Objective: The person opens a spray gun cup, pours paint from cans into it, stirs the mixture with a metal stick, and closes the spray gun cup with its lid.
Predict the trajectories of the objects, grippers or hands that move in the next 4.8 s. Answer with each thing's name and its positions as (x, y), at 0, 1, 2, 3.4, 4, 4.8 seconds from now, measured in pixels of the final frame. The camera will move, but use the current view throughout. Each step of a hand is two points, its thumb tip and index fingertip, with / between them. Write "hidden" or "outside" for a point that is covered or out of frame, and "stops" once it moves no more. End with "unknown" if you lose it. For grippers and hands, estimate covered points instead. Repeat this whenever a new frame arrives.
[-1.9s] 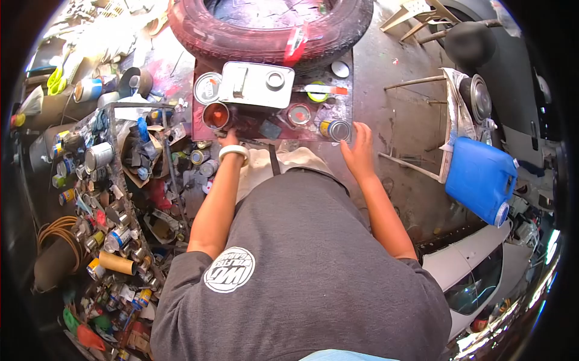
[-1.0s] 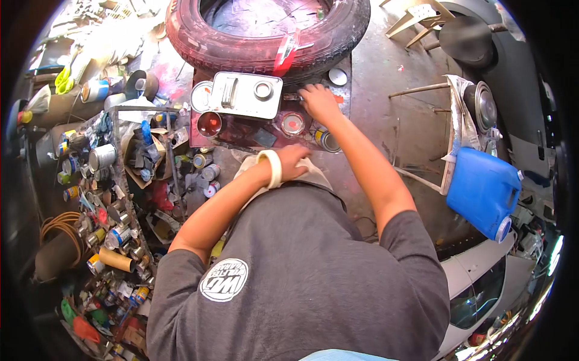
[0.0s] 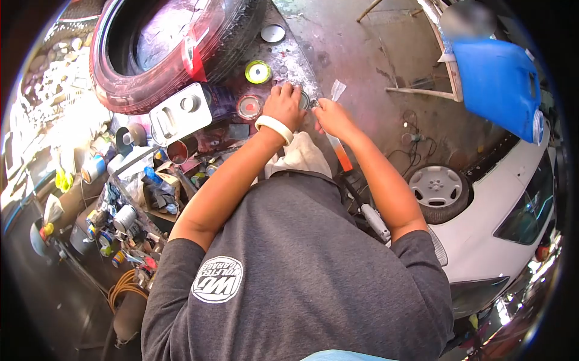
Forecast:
small round paint can with blue and yellow label: (301, 101) (300, 102) (302, 102) (297, 99) (296, 101) (289, 108)
small round metal paint can lid: (303, 100) (301, 101) (303, 102) (294, 99) (212, 173) (183, 202)
flat metal stirring stick with orange tip: (333, 140) (314, 105) (337, 128) (295, 36) (251, 77) (251, 77)
left hand: (303, 113)/(299, 87) (299, 112)/(297, 89) (298, 112)/(295, 87) (296, 109)/(283, 81) (220, 182)/(194, 159) (186, 207)/(174, 198)
right hand: (314, 109)/(318, 116) (312, 111)/(317, 108) (313, 101)/(318, 107) (330, 19)/(329, 20) (291, 59)/(294, 53) (271, 124)/(294, 96)

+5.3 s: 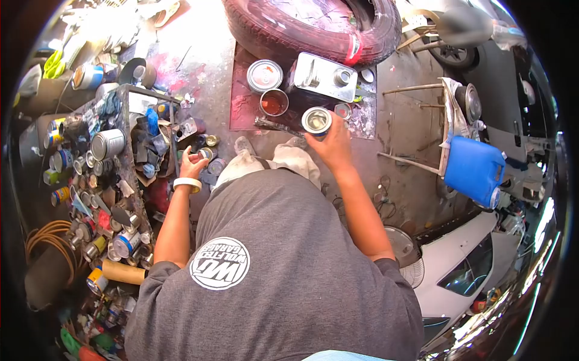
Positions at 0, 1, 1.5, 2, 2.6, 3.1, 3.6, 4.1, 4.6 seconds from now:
small round paint can with blue and yellow label: (317, 122) (289, 110) (285, 110) (284, 108) (301, 114) (304, 135) (296, 149) (229, 122) (247, 103)
small round metal paint can lid: (195, 155) (194, 158) (191, 157) (191, 158) (214, 126) (311, 137) (296, 144) (230, 120) (247, 102)
left hand: (206, 159)/(189, 147) (205, 161)/(189, 150) (202, 160)/(186, 148) (202, 161)/(187, 149) (223, 139)/(203, 108) (303, 151)/(323, 104) (294, 155)/(275, 108) (232, 124)/(233, 106) (249, 102)/(249, 92)
right hand: (307, 136)/(328, 111) (288, 126)/(299, 99) (287, 125)/(297, 100) (287, 123)/(296, 99) (285, 122)/(313, 102) (287, 144)/(318, 123) (279, 159)/(307, 131) (231, 133)/(241, 107) (289, 165)/(304, 145)

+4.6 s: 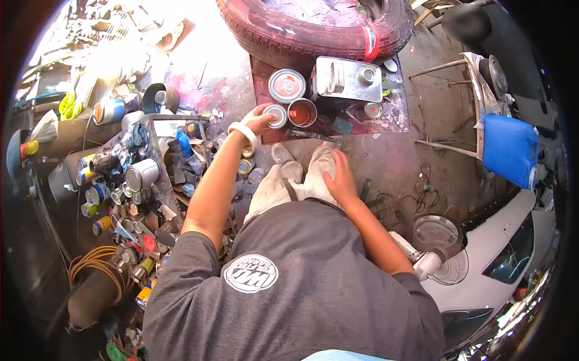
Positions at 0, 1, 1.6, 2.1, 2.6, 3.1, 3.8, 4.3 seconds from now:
metal spray gun with paint cup: (302, 117) (302, 117) (296, 116) (316, 133) (303, 170) (310, 170) (320, 157) (297, 161)
large rectangular metal thinner can: (347, 82) (347, 82) (347, 82) (343, 83) (358, 82) (362, 121) (382, 108) (357, 96)
left hand: (276, 116)/(275, 105) (263, 184)/(269, 183) (307, 125)/(292, 130) (320, 147)/(308, 142) (305, 186)/(285, 178) (313, 179)/(283, 175) (321, 167)/(291, 163) (297, 182)/(279, 171)
right hand: (327, 173)/(339, 152) (363, 181)/(365, 169) (398, 133)/(406, 102) (360, 107)/(373, 64) (382, 109)/(403, 59) (392, 144)/(358, 140) (399, 141)/(362, 137) (394, 122)/(399, 66)

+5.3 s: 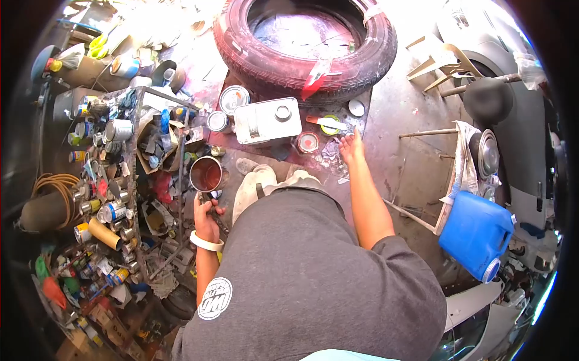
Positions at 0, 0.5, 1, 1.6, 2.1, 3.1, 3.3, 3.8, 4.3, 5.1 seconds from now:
flat metal stirring stick with orange tip: (328, 123) (340, 135) (213, 190) (193, 197) (178, 205) (170, 207) (169, 209) (170, 216) (174, 215) (173, 230)
metal spray gun with paint cup: (206, 180) (214, 170) (191, 177) (173, 177) (161, 182) (147, 185) (148, 187) (152, 195) (153, 199) (160, 199)
left hand: (208, 203)/(206, 190) (207, 193)/(197, 176) (184, 195)/(170, 169) (164, 194)/(150, 166) (154, 201)/(141, 173) (142, 205)/(123, 179) (142, 207)/(123, 181) (149, 214)/(131, 188) (149, 218)/(131, 192) (157, 218)/(140, 190)
right hand: (356, 128)/(350, 134) (377, 135)/(372, 134) (203, 205)/(206, 202) (185, 219)/(187, 217) (171, 225)/(173, 223) (161, 235)/(162, 232) (164, 232)/(162, 228) (166, 234)/(163, 231) (169, 235)/(166, 230) (173, 249)/(171, 242)

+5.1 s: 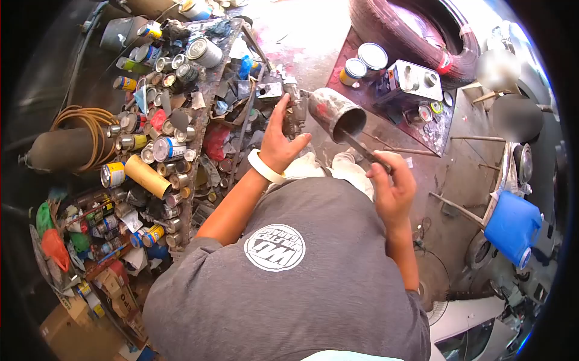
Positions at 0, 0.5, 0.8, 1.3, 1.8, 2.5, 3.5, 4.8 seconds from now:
flat metal stirring stick with orange tip: (360, 148) (368, 141) (384, 140) (410, 152) (438, 142) (439, 138) (426, 143) (421, 76)
metal spray gun with paint cup: (326, 113) (332, 108) (343, 112) (394, 122) (405, 111) (411, 121) (396, 104) (341, 78)
left hand: (308, 137)/(287, 97) (315, 130)/(297, 93) (324, 129)/(314, 99) (375, 132)/(371, 104) (398, 122)/(385, 100) (409, 132)/(392, 109) (386, 112)/(375, 88) (327, 85)/(327, 68)
right hand: (372, 167)/(375, 157) (386, 154)/(385, 145) (419, 169)/(415, 160) (428, 181)/(425, 169) (446, 154)/(445, 158) (447, 148)/(450, 152) (425, 155)/(419, 159) (427, 99)/(435, 100)

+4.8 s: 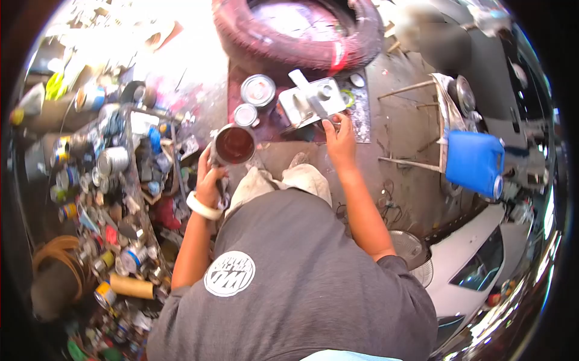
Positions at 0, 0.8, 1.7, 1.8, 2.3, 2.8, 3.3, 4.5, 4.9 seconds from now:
metal spray gun with paint cup: (231, 150) (314, 177) (439, 205) (443, 213) (466, 236) (459, 273) (461, 256) (486, 192) (478, 188)
round gray spray gun cup lid: (357, 79) (375, 80) (466, 230) (465, 229) (472, 242) (465, 275) (460, 260) (487, 193) (478, 188)
left hand: (220, 169)/(214, 144) (318, 186)/(308, 167) (442, 197)/(441, 192) (446, 202)/(445, 200) (466, 227)/(458, 230) (456, 264)/(451, 267) (465, 248)/(461, 247) (485, 195)/(484, 193) (477, 189)/(476, 190)
right hand: (326, 123)/(336, 115) (369, 85)/(379, 74) (461, 225)/(469, 229) (460, 224)/(467, 229) (470, 238)/(474, 242) (466, 273)/(466, 277) (461, 275)/(458, 278) (488, 232)/(486, 231) (497, 227)/(495, 226)

